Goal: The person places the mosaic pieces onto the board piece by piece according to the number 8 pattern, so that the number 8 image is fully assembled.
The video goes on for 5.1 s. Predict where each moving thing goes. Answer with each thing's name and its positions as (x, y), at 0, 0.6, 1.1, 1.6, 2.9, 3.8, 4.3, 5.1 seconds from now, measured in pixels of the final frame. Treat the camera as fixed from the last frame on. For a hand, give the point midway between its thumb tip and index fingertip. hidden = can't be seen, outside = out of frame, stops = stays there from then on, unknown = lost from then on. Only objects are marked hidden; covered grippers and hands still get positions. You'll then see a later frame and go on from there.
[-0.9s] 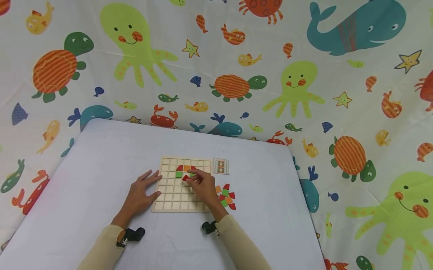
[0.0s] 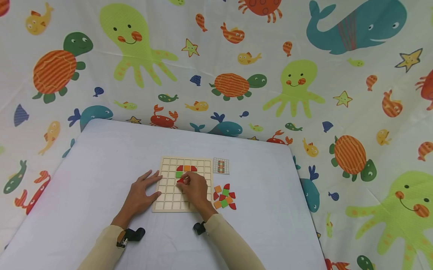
orange square tile: (218, 189) (218, 189) (218, 189) (218, 189) (218, 189) (217, 188) (204, 184) (187, 182)
right hand: (174, 182) (176, 181) (177, 180) (202, 176) (220, 189) (215, 188) (203, 184) (185, 182)

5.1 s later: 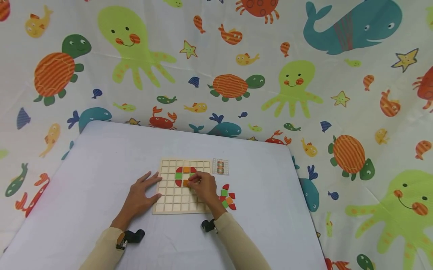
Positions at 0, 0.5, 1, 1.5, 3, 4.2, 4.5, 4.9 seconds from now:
red quarter-circle tile: (226, 187) (226, 187) (226, 187) (226, 187) (228, 179) (198, 182) (194, 182) (193, 182)
right hand: (184, 183) (183, 183) (198, 181) (220, 185) (223, 180) (194, 181) (190, 181) (189, 182)

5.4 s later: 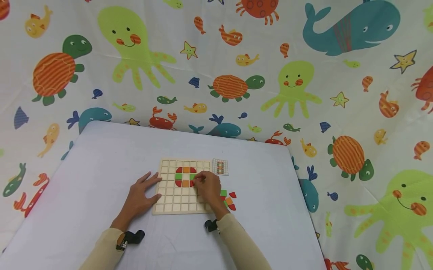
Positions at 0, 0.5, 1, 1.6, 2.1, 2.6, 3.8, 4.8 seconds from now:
red quarter-circle tile: (216, 198) (216, 198) (216, 198) (216, 198) (216, 198) (218, 195) (211, 191) (178, 190)
right hand: (190, 180) (190, 171) (192, 171) (211, 177) (214, 191) (213, 196) (208, 190) (176, 189)

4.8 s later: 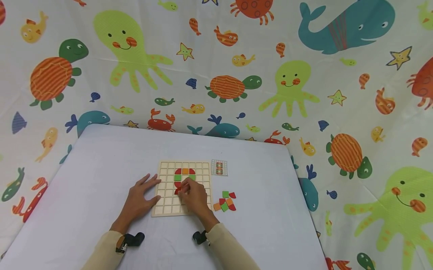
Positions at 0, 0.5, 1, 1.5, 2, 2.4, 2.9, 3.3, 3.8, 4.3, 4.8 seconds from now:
orange square tile: (216, 206) (216, 206) (216, 206) (216, 206) (216, 206) (217, 206) (215, 204) (208, 197) (190, 193) (184, 192) (184, 192)
right hand: (175, 190) (173, 192) (181, 190) (207, 191) (215, 200) (213, 207) (213, 205) (205, 198) (188, 192) (181, 191) (183, 193)

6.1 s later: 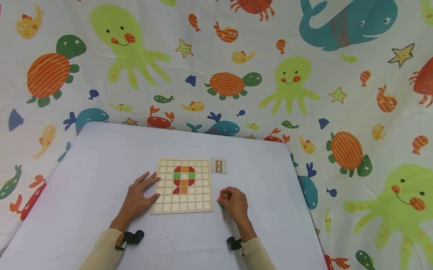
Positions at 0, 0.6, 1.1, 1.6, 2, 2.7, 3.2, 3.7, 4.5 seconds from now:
red quarter-circle tile: (222, 197) (223, 195) (217, 192) (212, 185) (206, 186) (193, 189) stops
right hand: (215, 198) (215, 198) (213, 193) (208, 187) (202, 187) (188, 189) (187, 191) (189, 190) (222, 190)

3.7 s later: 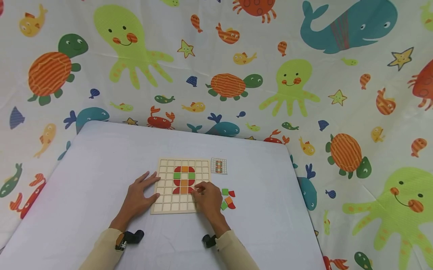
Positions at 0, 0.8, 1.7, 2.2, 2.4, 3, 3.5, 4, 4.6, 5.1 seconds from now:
green square tile: (225, 192) (225, 192) (225, 193) (214, 193) (205, 193) (182, 195) (177, 196) stops
right hand: (189, 190) (222, 190) (222, 193) (212, 193) (204, 194) (180, 195) (175, 195) (173, 196) (175, 196) (200, 194)

